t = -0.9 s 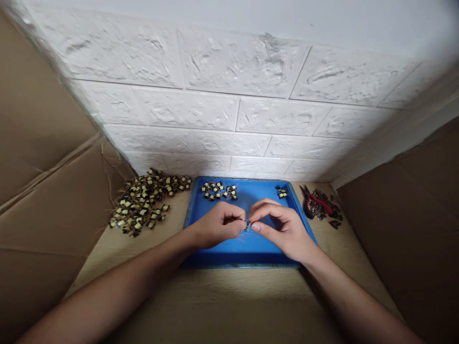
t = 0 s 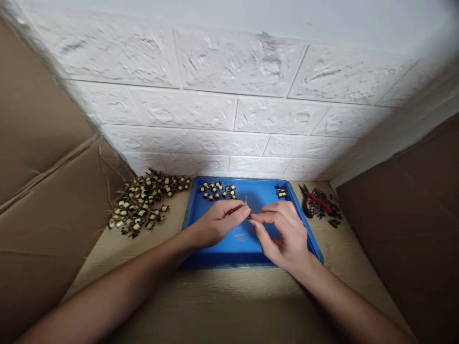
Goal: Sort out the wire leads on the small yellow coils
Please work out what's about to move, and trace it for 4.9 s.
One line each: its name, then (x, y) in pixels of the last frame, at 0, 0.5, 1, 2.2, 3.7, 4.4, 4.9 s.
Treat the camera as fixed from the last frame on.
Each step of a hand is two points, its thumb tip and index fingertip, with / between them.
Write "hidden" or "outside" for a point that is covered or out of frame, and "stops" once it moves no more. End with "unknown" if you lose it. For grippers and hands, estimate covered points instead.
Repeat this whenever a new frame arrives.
left hand: (251, 211)/(244, 226) (250, 211)/(246, 227) (257, 226)/(249, 235) (254, 222)/(254, 228) (251, 217)/(253, 223) (251, 221)/(249, 229) (253, 223)/(255, 231)
right hand: (257, 224)/(253, 222) (257, 224)/(254, 224) (260, 212)/(252, 207) (257, 213)/(259, 220) (263, 209)/(255, 209) (257, 218)/(260, 221) (258, 216)/(259, 222)

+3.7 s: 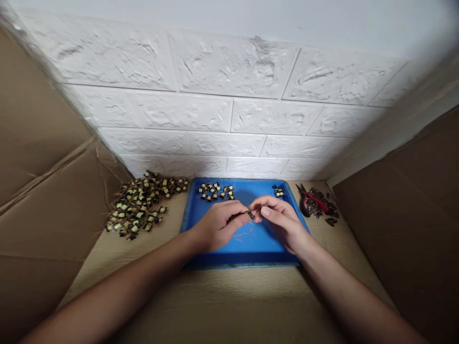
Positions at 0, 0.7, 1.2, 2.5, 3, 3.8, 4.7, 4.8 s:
left hand: (248, 217)/(251, 223) (249, 221)/(247, 229) (251, 223)/(252, 231) (249, 217)/(248, 226) (250, 223)/(246, 231) (251, 225)/(241, 235) (250, 224)/(246, 233) (250, 224)/(245, 233)
right hand: (260, 209)/(253, 209) (254, 218)/(257, 221) (255, 216)/(257, 222) (253, 215)/(253, 218) (252, 217)/(254, 220) (252, 220)/(253, 222) stops

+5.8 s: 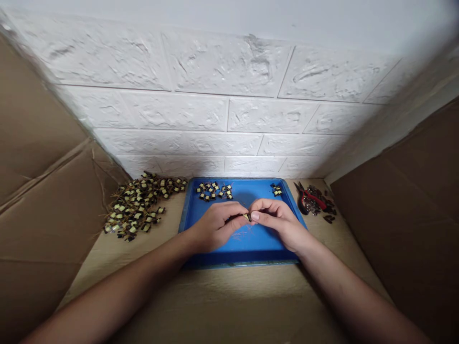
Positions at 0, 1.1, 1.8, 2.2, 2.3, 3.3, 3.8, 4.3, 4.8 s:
small yellow and black coil with wire leads: hidden (227, 221) (235, 206) (246, 207) (248, 207) (247, 212) stops
left hand: (248, 219)/(250, 225) (219, 185)/(220, 172) (232, 203)/(227, 211) (239, 209)/(235, 217) (239, 210)/(236, 219) (245, 213)/(245, 218) (246, 213)/(244, 226) (249, 217)/(246, 231) (246, 216)/(242, 231)
right hand: (251, 214)/(253, 219) (241, 224)/(235, 215) (245, 220)/(241, 207) (246, 217)/(248, 224) (247, 215)/(248, 229) (246, 217)/(248, 234) (247, 216)/(255, 231) (252, 214)/(251, 231) (253, 212)/(257, 229)

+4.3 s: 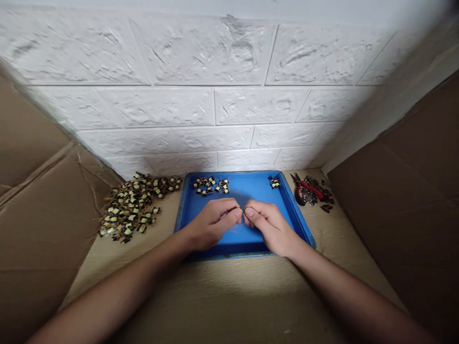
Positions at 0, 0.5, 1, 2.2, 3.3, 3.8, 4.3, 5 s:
right hand: (246, 209)/(246, 227) (247, 207)/(251, 224) (247, 214)/(249, 219) (247, 211)/(250, 214) (247, 212)/(249, 219) (246, 211)/(248, 219) (245, 212)/(247, 217) (245, 217)/(249, 222)

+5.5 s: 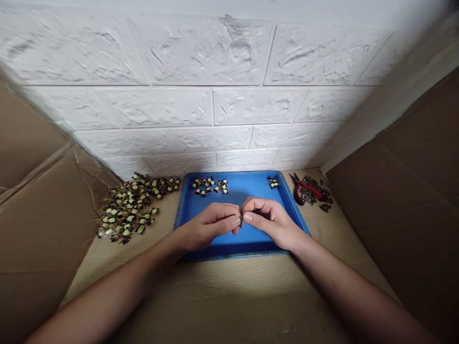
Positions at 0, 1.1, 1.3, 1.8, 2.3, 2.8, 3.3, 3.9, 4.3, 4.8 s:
small yellow and black coil with wire leads: (241, 220) (245, 212) (243, 212) (246, 215) (245, 215) (241, 209) (243, 208) (240, 205) (238, 205) (241, 208)
left hand: (242, 221)/(235, 237) (246, 214)/(243, 228) (245, 213)/(245, 223) (246, 216)/(244, 223) (245, 217)/(245, 223) (242, 210)/(243, 217) (243, 210)/(243, 217) (241, 207)/(238, 218) (239, 204)/(235, 215) (243, 209)/(240, 218)
right hand: (244, 215)/(246, 223) (251, 207)/(252, 215) (249, 206)/(251, 214) (248, 209)/(248, 214) (249, 210)/(251, 215) (250, 205)/(245, 207) (249, 208)/(249, 211) (248, 207)/(250, 214) (250, 214)/(244, 216) (253, 204)/(245, 198)

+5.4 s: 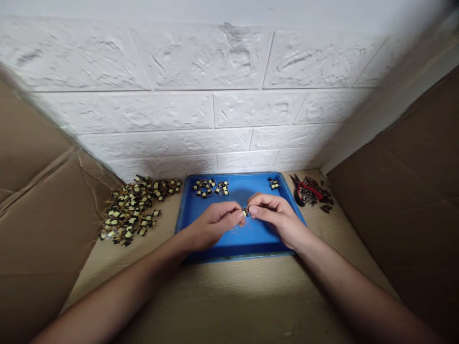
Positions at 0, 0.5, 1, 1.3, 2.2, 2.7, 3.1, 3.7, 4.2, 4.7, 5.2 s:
left hand: (245, 213)/(242, 227) (241, 208)/(238, 221) (238, 205)/(232, 219) (241, 208)/(232, 222) (241, 210)/(238, 223) (240, 209)/(238, 223) (239, 207)/(236, 220) (241, 209)/(235, 222) (243, 211)/(237, 223) stops
right hand: (249, 209)/(251, 212) (248, 205)/(250, 210) (252, 220)/(244, 215) (254, 216)/(247, 212) (252, 213)/(248, 213) (251, 217)/(244, 216) (250, 222)/(241, 219) (253, 213)/(249, 213) (250, 215)/(248, 220) (250, 215)/(251, 223) (247, 216)/(252, 224)

